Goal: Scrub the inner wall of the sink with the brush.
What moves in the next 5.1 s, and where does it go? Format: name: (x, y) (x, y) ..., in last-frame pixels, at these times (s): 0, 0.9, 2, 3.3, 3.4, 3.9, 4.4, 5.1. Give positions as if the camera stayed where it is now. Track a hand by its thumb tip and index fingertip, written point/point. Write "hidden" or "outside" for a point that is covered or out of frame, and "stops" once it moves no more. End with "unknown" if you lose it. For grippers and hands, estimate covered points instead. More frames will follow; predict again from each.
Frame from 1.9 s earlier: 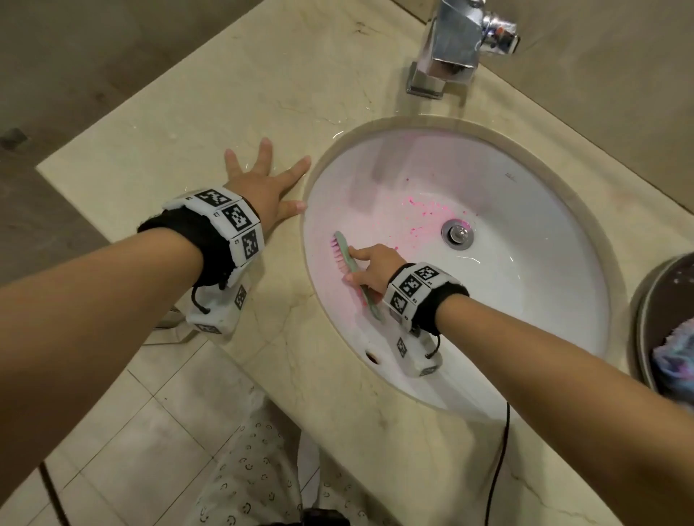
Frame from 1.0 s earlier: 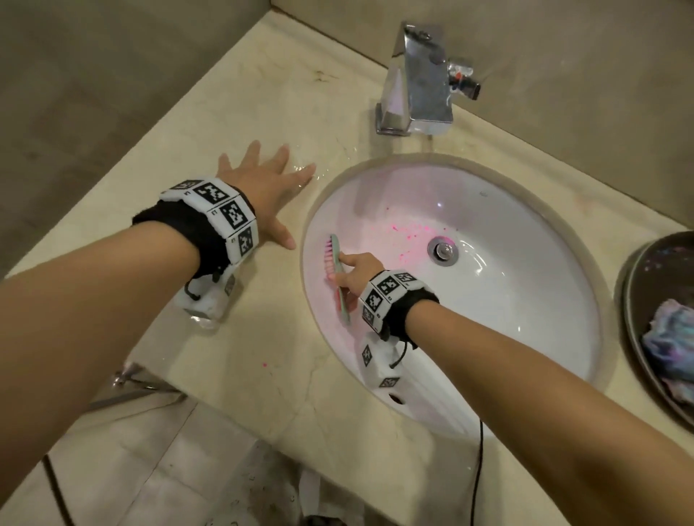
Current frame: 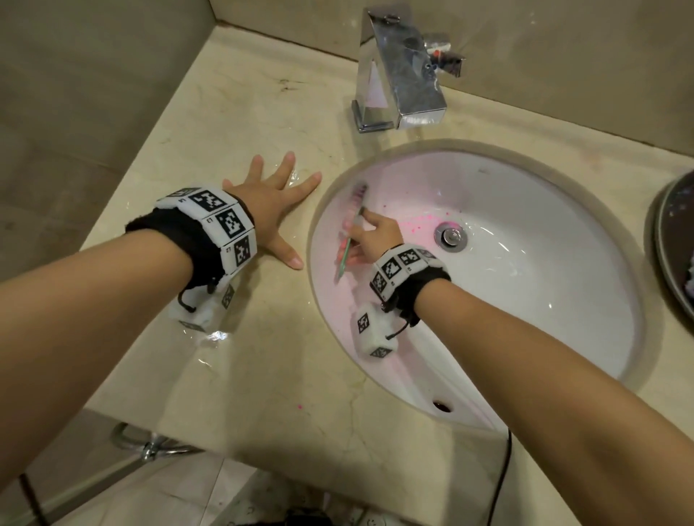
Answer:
green scrub brush: (352, 221) (375, 194) (378, 310) (415, 339) (441, 330) (437, 332) (431, 325) (435, 314)
left hand: (297, 273)/(319, 176) (299, 273)/(320, 176) (298, 271)/(307, 182) (350, 320)/(329, 243) stops
right hand: (342, 228)/(362, 210) (365, 193)/(384, 182) (383, 323)/(369, 293) (429, 356)/(403, 324) (452, 345)/(427, 313) (447, 350)/(424, 319) (440, 341)/(420, 310) (444, 330)/(425, 302)

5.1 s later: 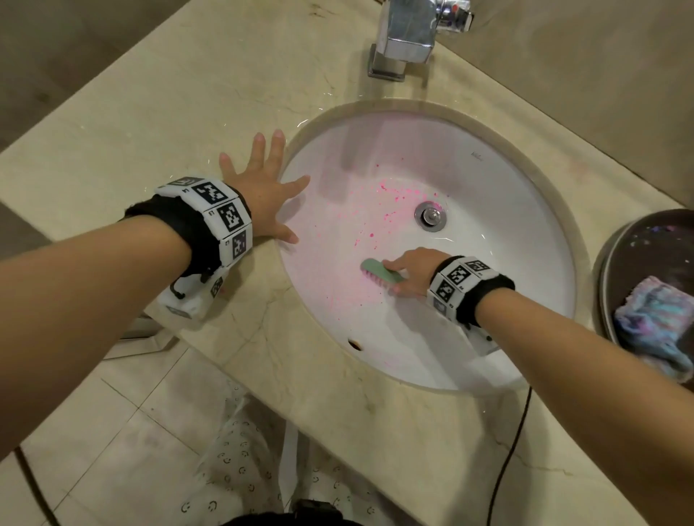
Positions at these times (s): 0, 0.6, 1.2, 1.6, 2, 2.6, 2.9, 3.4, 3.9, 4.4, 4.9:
green scrub brush: (386, 274) (366, 277) (371, 296) (371, 265) (381, 257) (366, 246) (372, 264) (364, 271) (351, 271) (343, 268) (361, 276)
right hand: (387, 289)/(383, 263) (367, 287)/(366, 265) (380, 308)/(366, 277) (372, 279)/(371, 251) (385, 271)/(385, 250) (366, 263)/(371, 238) (375, 278)/(374, 247) (364, 283)/(363, 255) (354, 282)/(350, 257) (347, 284)/(342, 257) (363, 291)/(359, 261)

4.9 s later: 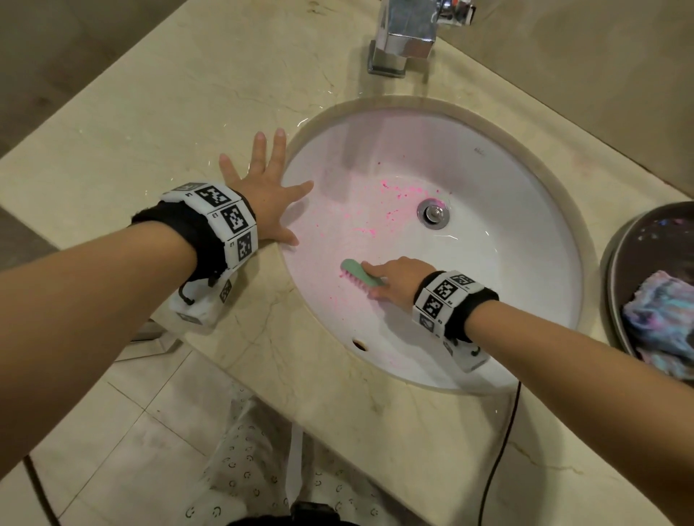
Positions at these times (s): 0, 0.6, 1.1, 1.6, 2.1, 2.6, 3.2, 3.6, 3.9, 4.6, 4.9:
green scrub brush: (364, 275) (359, 283) (370, 278) (373, 272) (385, 264) (394, 262) (381, 244) (440, 243) (422, 249) (418, 258) (381, 263)
right hand: (367, 291)/(362, 260) (360, 298)/(353, 269) (374, 296)/(363, 258) (378, 289)/(368, 251) (388, 284)/(382, 243) (394, 283)/(388, 241) (381, 252)/(388, 221) (439, 253)/(438, 255) (424, 257)/(425, 266) (421, 265)/(427, 277) (390, 270)/(395, 283)

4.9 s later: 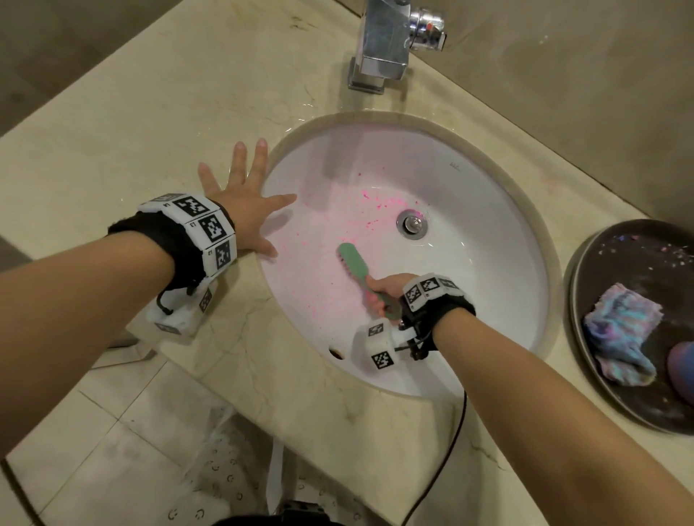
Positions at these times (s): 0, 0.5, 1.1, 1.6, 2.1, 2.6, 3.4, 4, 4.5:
green scrub brush: (360, 272) (348, 277) (339, 262) (352, 242) (356, 232) (360, 235) (339, 267) (364, 272) (334, 272)
right hand: (369, 279)/(373, 292) (357, 284)/(366, 298) (345, 264)/(355, 282) (355, 248)/(363, 262) (356, 235)/(366, 248) (362, 238)/(374, 250) (342, 271)/(360, 285) (367, 270)/(386, 288) (336, 272)/(357, 287)

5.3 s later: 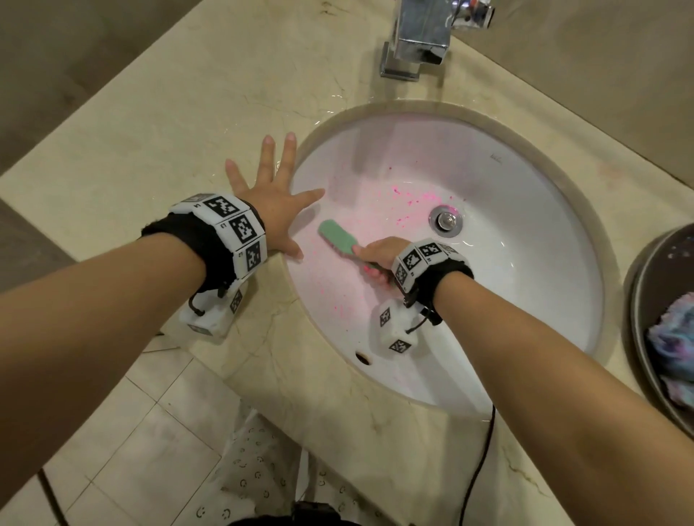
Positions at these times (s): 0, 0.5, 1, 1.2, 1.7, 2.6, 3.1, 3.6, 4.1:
green scrub brush: (348, 246) (450, 269) (437, 282) (423, 308) (411, 307) (435, 246) (403, 241) (421, 227) (422, 228)
right hand: (353, 247)/(368, 265) (450, 271)/(466, 294) (438, 285)/(460, 304) (427, 308)/(454, 324) (414, 306)/(440, 327) (435, 250)/(438, 268) (407, 243)/(413, 261) (421, 231)/(417, 245) (432, 245)/(440, 226)

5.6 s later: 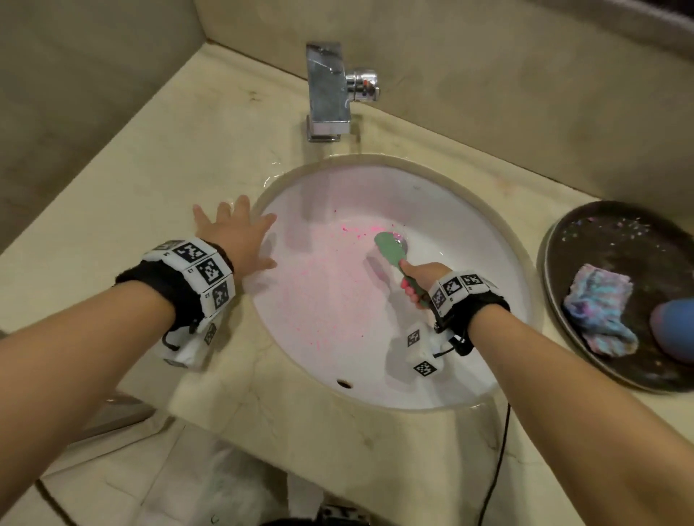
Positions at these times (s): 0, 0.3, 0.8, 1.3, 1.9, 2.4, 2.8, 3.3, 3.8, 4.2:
green scrub brush: (398, 259) (404, 254) (369, 247) (366, 240) (375, 238) (382, 241) (363, 238) (342, 242) (341, 244) (378, 239)
left hand: (278, 264)/(273, 212) (278, 205)/(281, 162) (289, 199)/(302, 156) (291, 205)/(305, 155) (296, 202)/(304, 152) (290, 206)/(304, 155) stops
right hand: (397, 260)/(402, 285) (402, 257)/(397, 275) (368, 250)/(359, 262) (369, 245)/(366, 253) (375, 243)/(370, 253) (384, 247)/(378, 257) (365, 244)/(363, 255) (344, 247)/(341, 266) (345, 249)/(342, 268) (375, 242)/(373, 253)

